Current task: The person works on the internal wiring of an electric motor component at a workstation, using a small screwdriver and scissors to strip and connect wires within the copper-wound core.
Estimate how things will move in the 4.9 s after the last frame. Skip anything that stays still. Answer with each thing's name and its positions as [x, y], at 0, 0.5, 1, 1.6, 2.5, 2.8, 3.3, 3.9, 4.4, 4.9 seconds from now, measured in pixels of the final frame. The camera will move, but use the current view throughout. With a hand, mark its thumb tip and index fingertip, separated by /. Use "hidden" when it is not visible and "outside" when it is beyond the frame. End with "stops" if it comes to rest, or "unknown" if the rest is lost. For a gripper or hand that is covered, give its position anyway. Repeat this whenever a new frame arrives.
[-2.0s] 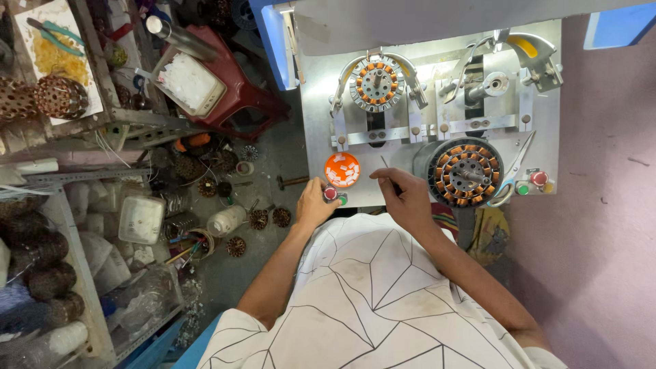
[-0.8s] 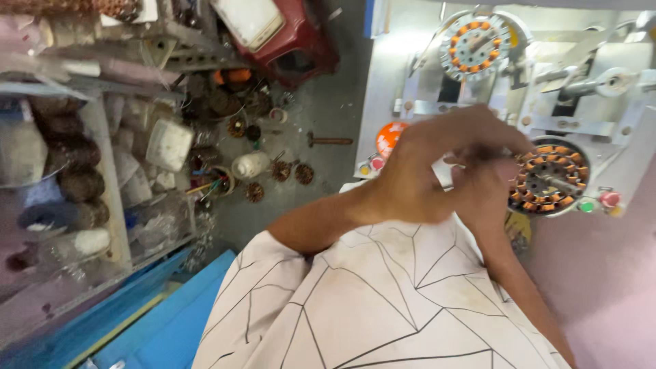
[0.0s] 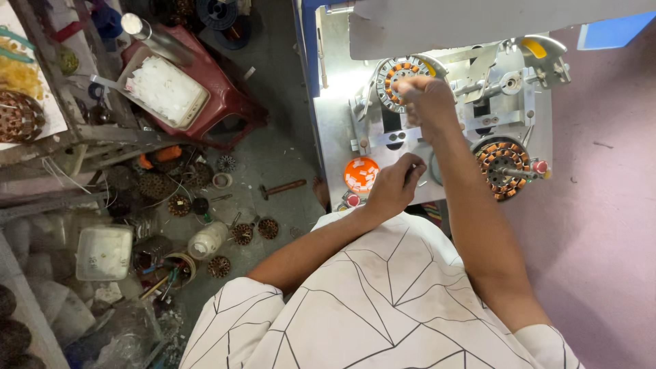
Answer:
L-shaped metal hex key: [421, 183] [421, 183] [421, 183] [421, 183] [421, 183] [421, 183] [421, 183] [397, 162] [419, 136] [417, 139]
left hand: [422, 167]/[420, 163] [415, 164]/[415, 161] [400, 151]/[398, 153] [398, 157]/[398, 153] [327, 259]/[304, 249] [346, 247]/[336, 258] [397, 211]/[401, 200] [391, 157]/[387, 149] [407, 104]/[406, 103] [399, 108]/[396, 107]
right hand: [403, 85]/[399, 90] [400, 95]/[402, 93] [441, 50]/[433, 48] [418, 52]/[416, 54] [408, 49]/[408, 51] [404, 53]/[404, 55] [427, 79]/[425, 83] [401, 173]/[405, 170] [405, 139]/[408, 133] [404, 140]/[408, 136]

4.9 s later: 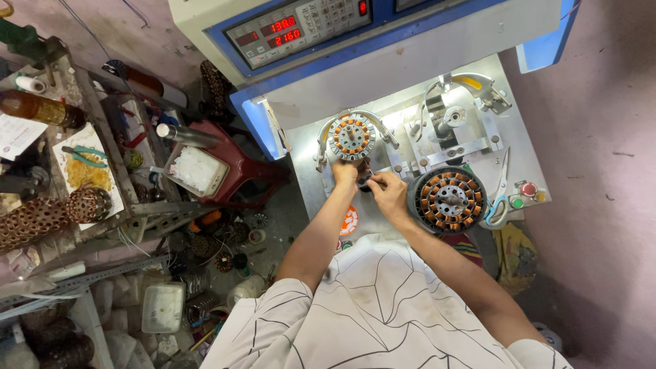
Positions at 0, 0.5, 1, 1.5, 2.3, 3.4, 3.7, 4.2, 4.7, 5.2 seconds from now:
copper-wound stator with steel shaft: [451, 199] [451, 199] [451, 199] [451, 199] [451, 199] [451, 199] [451, 199] [424, 194] [443, 207] [428, 202]
L-shaped metal hex key: [369, 175] [372, 181] hidden hidden [369, 210] stops
left hand: [364, 151]/[362, 150] [363, 145]/[361, 143] [364, 145]/[363, 144] [362, 145]/[359, 145] [372, 181]/[369, 179] [431, 204]/[430, 200] [452, 227]/[434, 180] [426, 202]/[421, 199] [402, 214]/[401, 207] [282, 258]/[274, 262]
right hand: [367, 178]/[371, 173] [378, 165]/[376, 170] [378, 167]/[379, 171] [372, 171]/[374, 173] [380, 224]/[376, 213] [435, 214]/[438, 194] [483, 201]/[482, 191] [443, 309]/[416, 278] [448, 248]/[443, 167] [423, 234]/[423, 176]

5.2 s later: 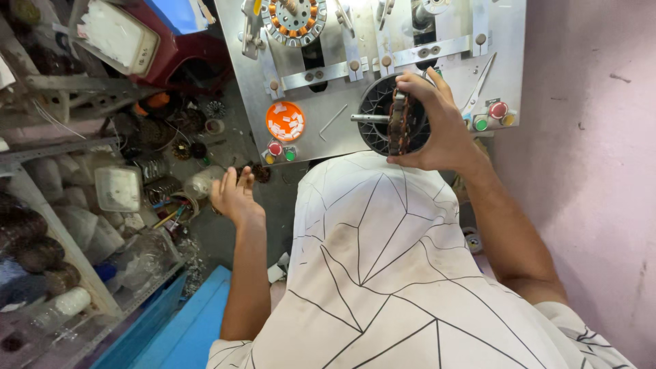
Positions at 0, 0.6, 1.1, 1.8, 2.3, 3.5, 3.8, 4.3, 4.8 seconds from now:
copper-wound stator with steel shaft: [401, 121] [361, 113] [384, 104] [363, 113] [357, 120] [378, 115] [368, 106] [360, 106] [356, 101]
left hand: [231, 171]/[222, 175] [343, 115]/[340, 108] [266, 121]/[263, 116] [337, 124]/[342, 120] [326, 116]/[326, 114] [382, 139]/[381, 131] [372, 133]/[372, 126] [363, 134]/[363, 130] [363, 133]/[361, 128]
right hand: [388, 160]/[400, 84] [347, 152]/[359, 78] [352, 136]/[351, 116] [388, 127]/[395, 123] [402, 127]/[402, 125] [430, 131]/[446, 129] [392, 146]/[382, 135] [382, 138]/[384, 133] [384, 122]/[385, 114]

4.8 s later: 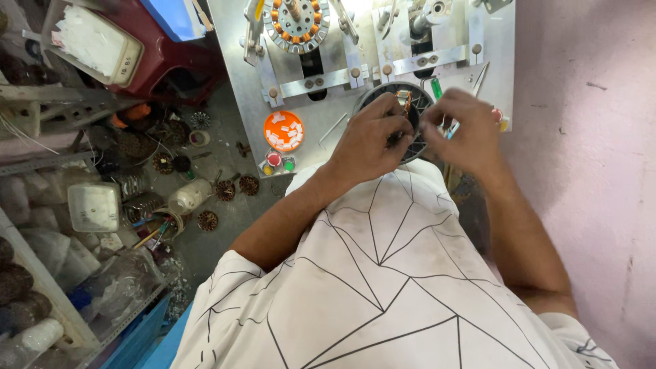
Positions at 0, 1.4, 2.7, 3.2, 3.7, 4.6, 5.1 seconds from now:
copper-wound stator with steel shaft: [404, 109] [400, 105] [396, 157] [398, 140] [401, 123] [399, 125] [399, 116]
left hand: [409, 139]/[407, 134] [405, 138]/[407, 133] [416, 124]/[423, 114] [411, 149]/[408, 133] [378, 124]/[371, 125] [372, 130]/[368, 115] [373, 140]/[376, 114]
right hand: [425, 128]/[425, 121] [429, 136]/[430, 127] [431, 157]/[430, 151] [426, 131]/[431, 128] [416, 138]/[418, 130] [424, 128]/[434, 114] [389, 146]/[413, 109]

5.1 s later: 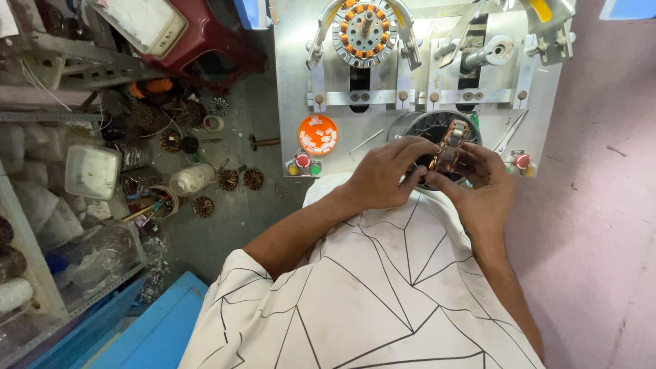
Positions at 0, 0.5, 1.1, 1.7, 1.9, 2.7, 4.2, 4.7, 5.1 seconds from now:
copper-wound stator with steel shaft: [449, 150] [466, 148] [467, 146] [454, 153] [454, 151] [478, 151] [476, 159] [471, 157] [462, 146]
left hand: [419, 168]/[430, 145] [371, 163]/[373, 161] [432, 151]/[444, 154] [421, 167]/[434, 161] [421, 165]/[429, 161] [483, 178]/[486, 172] [466, 172]/[499, 159] [461, 182]/[475, 172] [461, 171]/[466, 165]
right hand: [430, 176]/[462, 146] [434, 176]/[440, 154] [457, 189]/[460, 185] [464, 186]/[466, 182] [468, 181]/[473, 178] [515, 176]/[518, 175] [547, 185]/[565, 180] [559, 170]/[571, 175] [546, 174]/[555, 176]

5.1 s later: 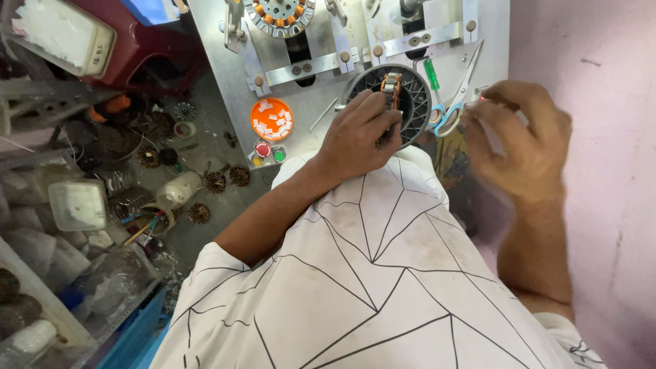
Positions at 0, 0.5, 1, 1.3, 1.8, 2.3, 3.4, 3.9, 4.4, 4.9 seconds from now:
copper-wound stator with steel shaft: [391, 99] [385, 98] [383, 98] [383, 100] [383, 98] [385, 100] [379, 92] [387, 133] [394, 113] [402, 114]
left hand: [396, 126]/[397, 119] [391, 131]/[393, 119] [390, 131]/[392, 118] [390, 133]/[391, 121] [388, 133]/[390, 119] [393, 133]/[396, 123] [386, 133]/[382, 128] [411, 104]/[412, 93] [382, 105]/[377, 101] [375, 108]/[373, 98]
right hand: [474, 108]/[478, 110] [410, 124]/[409, 116] [405, 134]/[405, 125] [409, 122]/[409, 116] [410, 133]/[411, 128] [409, 140]/[408, 129] [417, 123]/[419, 115] [408, 135]/[411, 128] [409, 125]/[421, 106] [419, 123]/[427, 117]

